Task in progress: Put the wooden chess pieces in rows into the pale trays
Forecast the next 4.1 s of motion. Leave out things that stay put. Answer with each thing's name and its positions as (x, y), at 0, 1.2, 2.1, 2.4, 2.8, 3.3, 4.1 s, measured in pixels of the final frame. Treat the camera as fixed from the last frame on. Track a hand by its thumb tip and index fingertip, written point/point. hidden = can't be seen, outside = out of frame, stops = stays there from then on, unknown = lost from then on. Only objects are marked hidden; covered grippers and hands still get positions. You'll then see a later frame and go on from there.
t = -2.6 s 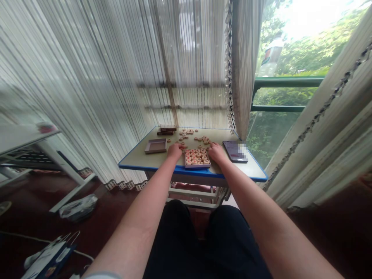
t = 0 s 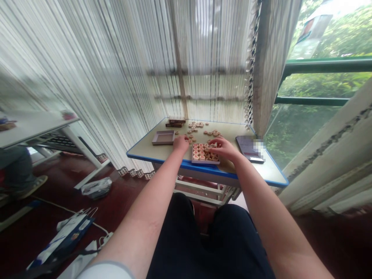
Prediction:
left hand: (188, 141)/(188, 140) (189, 141)/(187, 137) (189, 138)/(190, 138) (188, 139)/(189, 139) (189, 140)/(190, 138) (192, 137)/(193, 135) (200, 139)/(201, 138)
right hand: (209, 149)/(209, 145) (208, 155)/(206, 152) (210, 152)/(207, 152) (210, 153)/(207, 153) (212, 149)/(209, 149) (213, 145)/(211, 142) (205, 146)/(204, 141)

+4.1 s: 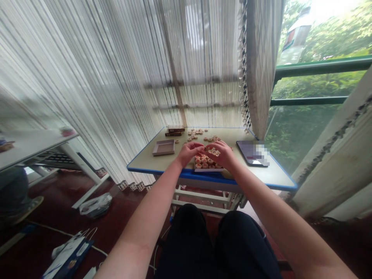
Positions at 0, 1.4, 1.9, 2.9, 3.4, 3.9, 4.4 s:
printed chess box lid: (176, 129) (176, 129) (176, 129) (176, 129) (177, 129) (176, 127) (184, 126)
left hand: (201, 146)/(202, 146) (193, 141)/(191, 145) (193, 142)/(192, 147) (189, 139)/(186, 135) (168, 127)/(165, 126) (170, 127)/(169, 129) (175, 128)/(173, 128)
right hand: (207, 153)/(206, 148) (215, 166)/(213, 165) (215, 167)/(212, 165) (218, 156)/(216, 151) (184, 124)/(183, 126) unknown

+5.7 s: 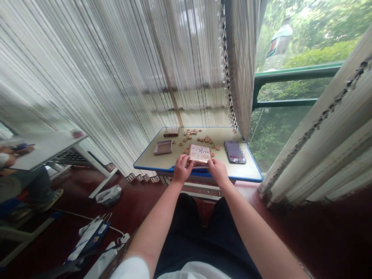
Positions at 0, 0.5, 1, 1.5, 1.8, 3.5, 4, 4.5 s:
printed chess box lid: (199, 154) (198, 156) (197, 158) (197, 158) (197, 158) (224, 131) (226, 130) (228, 128)
left hand: (192, 162)/(191, 157) (190, 164)/(189, 159) (194, 168)/(191, 161) (190, 158)/(189, 156) (192, 154)/(191, 155) (218, 128)/(220, 129) (220, 128)/(219, 129) (221, 129)/(216, 128)
right hand: (210, 159)/(208, 165) (207, 160)/(207, 167) (205, 161)/(206, 165) (206, 162)/(205, 158) (206, 161)/(206, 158) (231, 132)/(231, 133) stops

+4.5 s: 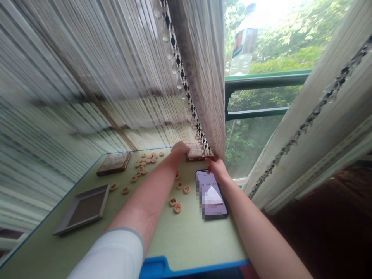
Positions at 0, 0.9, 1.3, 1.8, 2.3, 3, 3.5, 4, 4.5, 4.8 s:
pale tray with brown bottom: (85, 209) (85, 209) (83, 210) (87, 221) (107, 225) (110, 232) (114, 233) (115, 237) (118, 241) (138, 237)
left hand: (190, 152)/(184, 149) (111, 196)/(110, 187) (96, 223)/(83, 214) (88, 225)/(84, 232) (100, 227)/(86, 207) (94, 225)/(98, 215) (97, 227)/(102, 215) (95, 227)/(102, 218) (103, 228)/(110, 220) (126, 219)/(127, 213)
right hand: (206, 161)/(205, 159) (168, 191)/(171, 180) (157, 215)/(169, 193) (136, 215)/(137, 199) (139, 216)/(142, 203) (145, 207)/(149, 199) (143, 211)/(145, 207) (152, 207)/(157, 193) (151, 207)/(155, 191) (165, 192)/(161, 180)

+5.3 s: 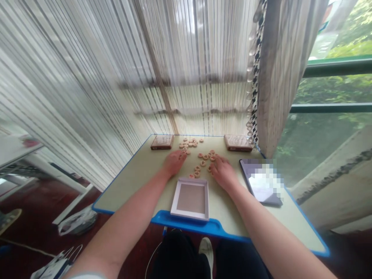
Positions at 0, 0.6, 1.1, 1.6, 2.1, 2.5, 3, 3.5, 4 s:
pale tray with brown bottom: (191, 198) (191, 198) (191, 198) (192, 198) (199, 196) (199, 199) (199, 195) stops
left hand: (186, 153)/(185, 149) (183, 151)/(188, 150) (192, 160)/(194, 157) (181, 152)/(185, 151) (171, 154)/(177, 150) (176, 156)/(179, 154) (183, 161)/(180, 159) (196, 164)/(197, 159) (201, 168)/(203, 163)
right hand: (213, 164)/(211, 158) (214, 162)/(211, 158) (215, 163)/(210, 160) (202, 178)/(201, 179) (204, 174)/(204, 175) (206, 171)/(204, 172) (205, 175)/(203, 174) (205, 167)/(203, 160) (202, 169)/(201, 163)

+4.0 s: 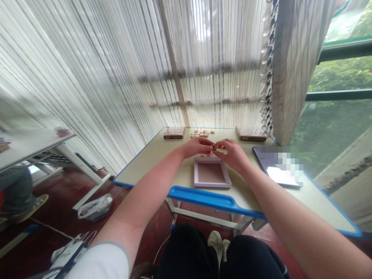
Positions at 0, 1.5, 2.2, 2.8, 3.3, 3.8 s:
pale tray with brown bottom: (211, 173) (211, 173) (211, 173) (211, 173) (211, 173) (205, 166)
round wooden chess piece: (213, 147) (217, 161) (217, 160) stops
left hand: (214, 149)/(216, 147) (202, 157)/(206, 157) (203, 157)/(206, 157) (203, 158)/(207, 156) (203, 158)/(206, 156) (201, 153)/(203, 153)
right hand: (215, 151)/(214, 147) (218, 162)/(217, 160) (219, 157)/(219, 156) (218, 161)/(216, 160) (221, 155)/(218, 153) (224, 153)/(224, 152)

